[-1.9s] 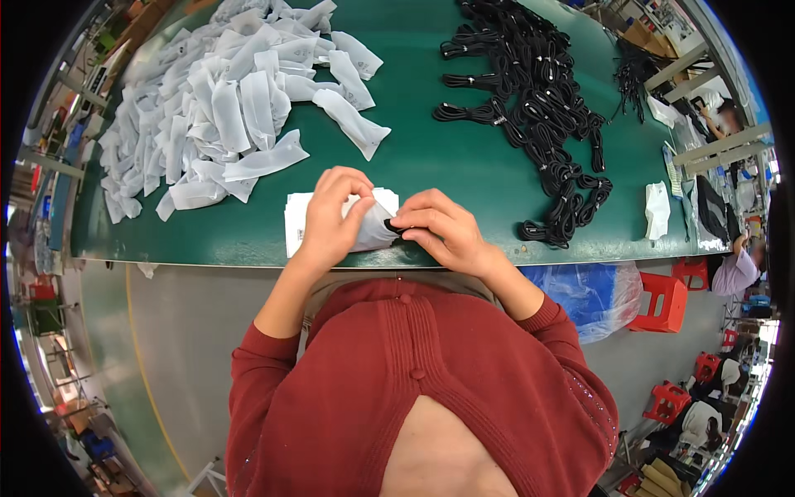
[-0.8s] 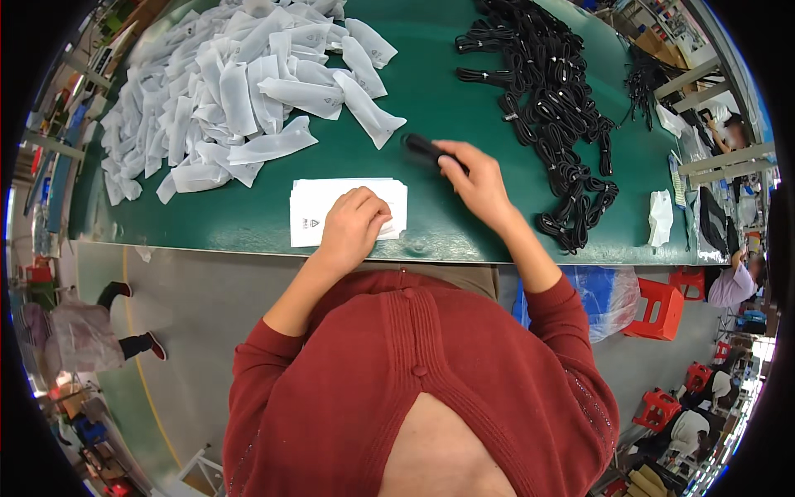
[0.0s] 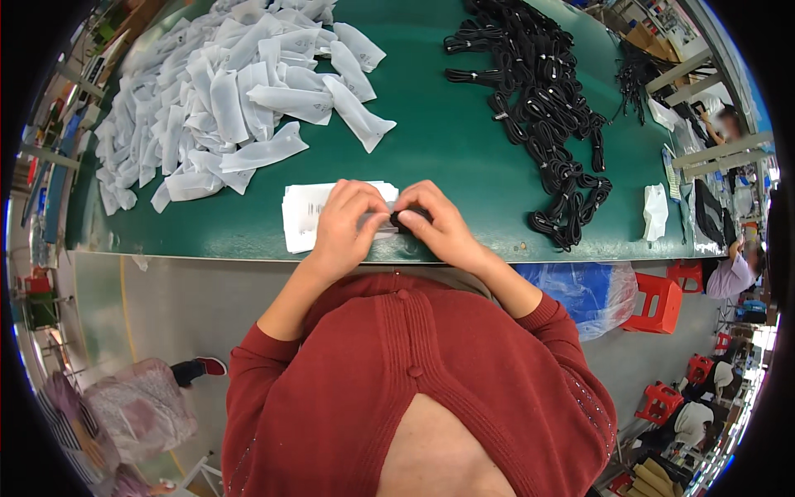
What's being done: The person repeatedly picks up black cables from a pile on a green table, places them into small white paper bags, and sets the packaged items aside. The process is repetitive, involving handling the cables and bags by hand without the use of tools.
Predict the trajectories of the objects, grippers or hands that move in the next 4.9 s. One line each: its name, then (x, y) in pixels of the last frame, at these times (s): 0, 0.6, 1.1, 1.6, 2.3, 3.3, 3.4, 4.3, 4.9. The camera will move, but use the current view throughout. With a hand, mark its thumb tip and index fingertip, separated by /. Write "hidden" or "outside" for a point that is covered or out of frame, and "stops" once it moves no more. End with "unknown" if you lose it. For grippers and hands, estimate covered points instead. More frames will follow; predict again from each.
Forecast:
small white bag: (348, 215) (267, 62) (254, 70) (263, 77) stops
coiled black cable: (507, 119) (504, 116) (479, 129) (424, 179) (421, 235) hidden hidden hidden hidden
small white bag: hidden (338, 216) (338, 216) (336, 217) (346, 210) (280, 113) stops
coiled black cable: hidden hidden hidden hidden hidden hidden hidden (429, 188) (414, 222)
small white bag: hidden hidden hidden hidden hidden (343, 217) (343, 217) (334, 210) (342, 200)
left hand: (380, 213)/(378, 211) (281, 67)/(283, 72) (222, 54)/(222, 53) (383, 215)/(379, 205) (385, 230)/(384, 228) (247, 103)/(237, 89) (330, 163)/(325, 144) (373, 204)/(369, 203) (376, 213)/(376, 211)
right hand: (403, 212)/(399, 201) (495, 116)/(509, 115) (471, 129)/(479, 124) (424, 181)/(426, 175) (414, 216)/(410, 230) (548, 205)/(574, 198) (537, 202)/(563, 194) (433, 194)/(427, 180) (414, 214)/(410, 204)

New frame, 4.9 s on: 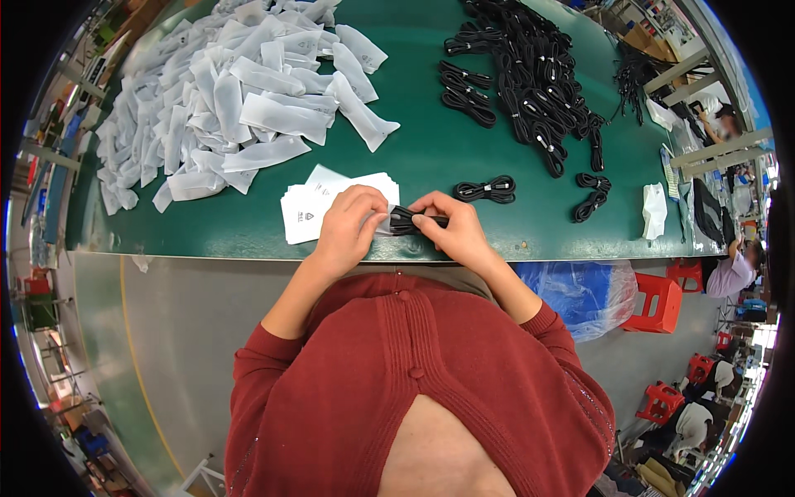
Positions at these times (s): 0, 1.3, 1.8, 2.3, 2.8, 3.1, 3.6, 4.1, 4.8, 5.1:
small white bag: (345, 199) (270, 77) stops
coiled black cable: hidden (412, 217) (419, 227) (421, 212) (408, 193) (408, 194) hidden hidden hidden hidden
small white bag: hidden (336, 188) (353, 187) (375, 186) (373, 191) (375, 188) (310, 92) (334, 105) stops
coiled black cable: (486, 190) (486, 190) (486, 190) (486, 190) (486, 190) (486, 190) (486, 190) (472, 179) (422, 214) (413, 234)
left hand: (379, 213)/(378, 210) (367, 195)/(363, 194) (379, 210)/(376, 209) (387, 206)/(381, 203) (386, 181)/(378, 181) (387, 173)/(380, 176) (245, 71)/(249, 65) (367, 243)/(374, 186) (373, 215)/(371, 211) (381, 221)/(379, 218)
right hand: (417, 213)/(412, 204) (422, 224)/(421, 218) (421, 207)/(408, 230) (414, 202)/(426, 197) (401, 204)/(424, 188) (394, 208)/(425, 178) (474, 169)/(482, 144) (473, 190)/(479, 169) (423, 223)/(422, 204) (425, 222)/(422, 219)

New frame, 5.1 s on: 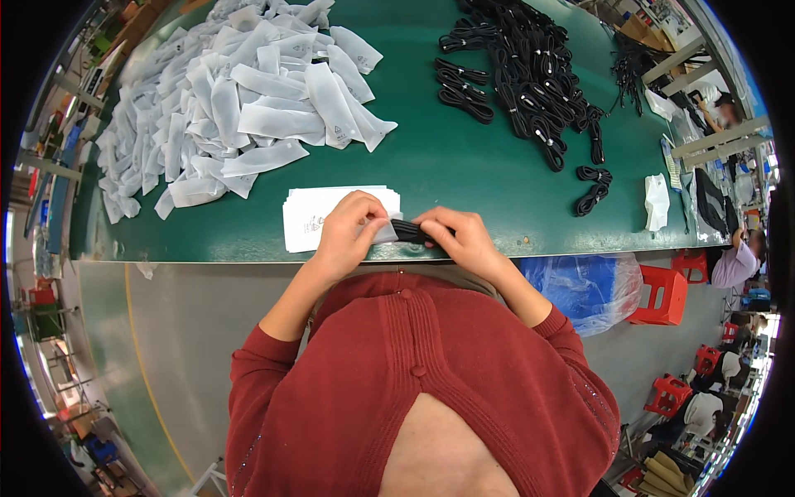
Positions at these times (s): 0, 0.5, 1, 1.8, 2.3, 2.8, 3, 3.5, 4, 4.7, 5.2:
coiled black cable: (414, 232) (405, 208) (368, 113) hidden hidden hidden hidden hidden hidden hidden hidden
small white bag: (345, 226) (367, 213) (361, 141) (306, 87) (306, 87) (306, 87) (306, 87) (306, 87) (306, 87) (306, 87) hidden
coiled black cable: (465, 106) (465, 106) (469, 101) (437, 172) (431, 202) (429, 212) (430, 208) (416, 230) (418, 219) (402, 189) hidden
small white bag: hidden hidden (346, 217) (341, 219) (340, 222) (339, 222) (338, 222) (338, 225) (347, 225) (398, 224) (253, 116)
left hand: (382, 220)/(380, 218) (385, 194)/(379, 194) (341, 97)/(351, 100) (383, 226)/(381, 211) (382, 215)/(378, 212) (379, 217)/(375, 215) (380, 220)/(377, 217) (373, 219)/(370, 215) (384, 220)/(381, 216) (386, 174)/(395, 171) (227, 109)/(215, 98)
right hand: (425, 220)/(423, 217) (404, 216)/(404, 194) (468, 118)/(475, 103) (458, 178)/(458, 154) (449, 214)/(440, 209) (450, 211)/(437, 203) (455, 202)/(436, 206) (436, 222)/(425, 231) (416, 225)/(413, 212) (407, 200)/(406, 190) (583, 167)/(597, 161)

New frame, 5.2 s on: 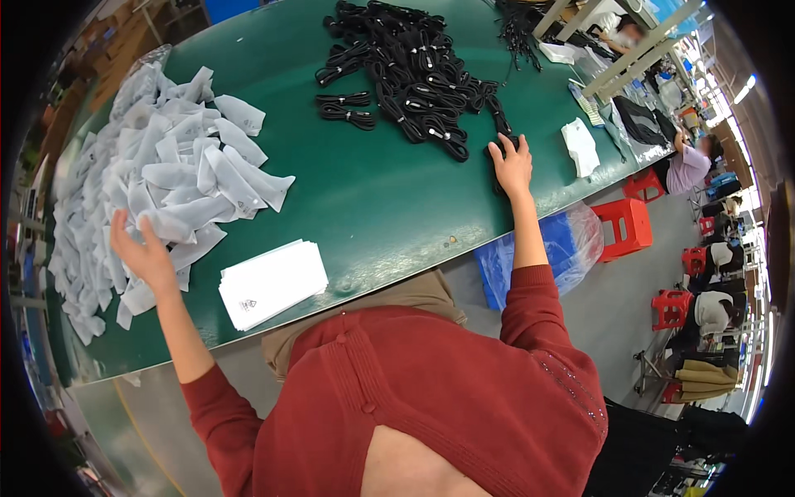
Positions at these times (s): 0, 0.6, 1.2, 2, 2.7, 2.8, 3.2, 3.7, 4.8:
small white bag: (161, 221) (166, 284) stops
coiled black cable: hidden (380, 155) (340, 238) (348, 270) hidden hidden hidden hidden hidden
small white bag: (273, 285) (274, 285) (275, 285) (277, 285) (232, 227) (205, 201) (208, 211) stops
coiled black cable: hidden (304, 164) (304, 164) (304, 164) (304, 164) (309, 152) (302, 197) (323, 273) hidden
small white bag: hidden hidden hidden hidden (270, 289) (270, 289) (271, 288) (271, 291) (183, 231)
coiled black cable: (501, 178) (380, 217) (380, 217) (380, 217) (380, 217) (380, 217) (380, 217) (380, 217) (402, 205)
left hand: (142, 215)/(129, 208) (312, 275)/(303, 266) (297, 266)/(293, 265) (297, 277)/(292, 275) (185, 215)/(191, 203) (152, 203)/(150, 190) (311, 274)/(304, 267) (300, 271)/(295, 271) (261, 256)/(255, 245)
right hand: (491, 143)/(504, 131) (391, 165)/(398, 147) (356, 244)/(358, 234) (350, 252)/(356, 271) (321, 181)/(312, 151) (336, 154)/(329, 128) (335, 192)/(335, 185) (363, 257)/(348, 248) (403, 212)/(414, 183)

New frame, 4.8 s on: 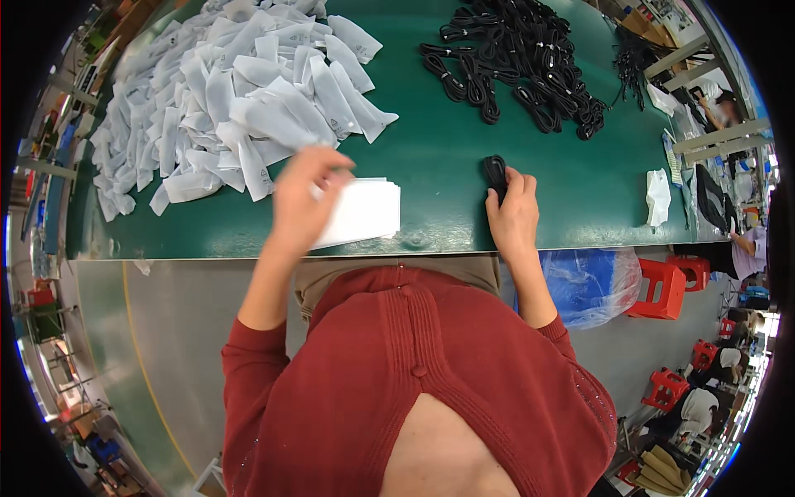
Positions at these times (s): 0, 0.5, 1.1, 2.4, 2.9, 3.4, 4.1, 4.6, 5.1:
small white bag: (273, 123) (274, 160) stops
coiled black cable: (497, 183) (422, 210) (424, 224) hidden hidden hidden hidden hidden hidden
small white bag: (352, 212) (338, 214) (349, 209) (270, 133) stops
coiled black cable: (487, 97) (487, 97) (487, 97) (434, 180) (422, 227) hidden hidden hidden hidden
small white bag: hidden hidden hidden (336, 215) (344, 219) (339, 136) (309, 75) stops
coiled black cable: hidden hidden hidden (453, 77) (453, 77) (453, 77) (443, 168) (425, 219) (427, 223)
left hand: (343, 178)/(341, 166) (374, 212)/(370, 210) (388, 225)/(389, 222) (378, 215)/(375, 210) (384, 218)/(379, 215) (298, 109)/(306, 102) (382, 218)/(375, 215) (374, 209)/(369, 208) (377, 213)/(373, 209)
right hand: (490, 190)/(511, 167) (429, 215)/(422, 196) (420, 203)/(416, 210) (467, 192)/(452, 180) (442, 219)/(426, 216) (428, 129)/(433, 113) (465, 186)/(461, 165) (457, 229)/(443, 213) (458, 231)/(443, 215)

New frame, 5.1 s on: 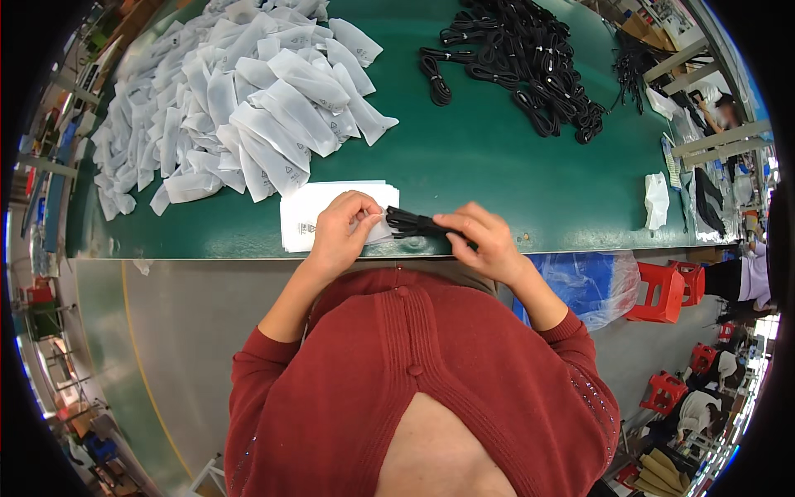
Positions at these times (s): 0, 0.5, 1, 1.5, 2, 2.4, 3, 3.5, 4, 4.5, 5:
coiled black cable: (425, 226) (473, 199) (422, 213) (418, 234) (417, 173) hidden hidden hidden hidden hidden hidden
small white bag: (338, 219) (338, 218) (337, 217) (353, 211) (379, 192) (386, 178) (336, 61) stops
coiled black cable: (435, 80) (435, 80) (435, 80) (435, 80) (435, 80) (435, 80) (447, 100) (431, 204) (421, 226) (426, 208) (420, 217)
left hand: (375, 216)/(372, 212) (370, 213)/(367, 210) (373, 212)/(368, 209) (390, 224)/(386, 222) (391, 183)/(384, 180) (373, 136)/(382, 136) (380, 224)/(375, 214) (368, 213)/(363, 210) (376, 221)/(373, 217) (362, 216)/(360, 209) (358, 215)/(355, 211)
right hand: (456, 234)/(441, 218) (469, 206)/(478, 179) (421, 225)/(420, 204) (416, 214)/(423, 218) (420, 177)/(430, 155) (417, 171)/(413, 158) (454, 114)/(459, 101) (464, 216)/(451, 197) (448, 217)/(429, 214) (455, 217)/(441, 204) (449, 234)/(437, 212)

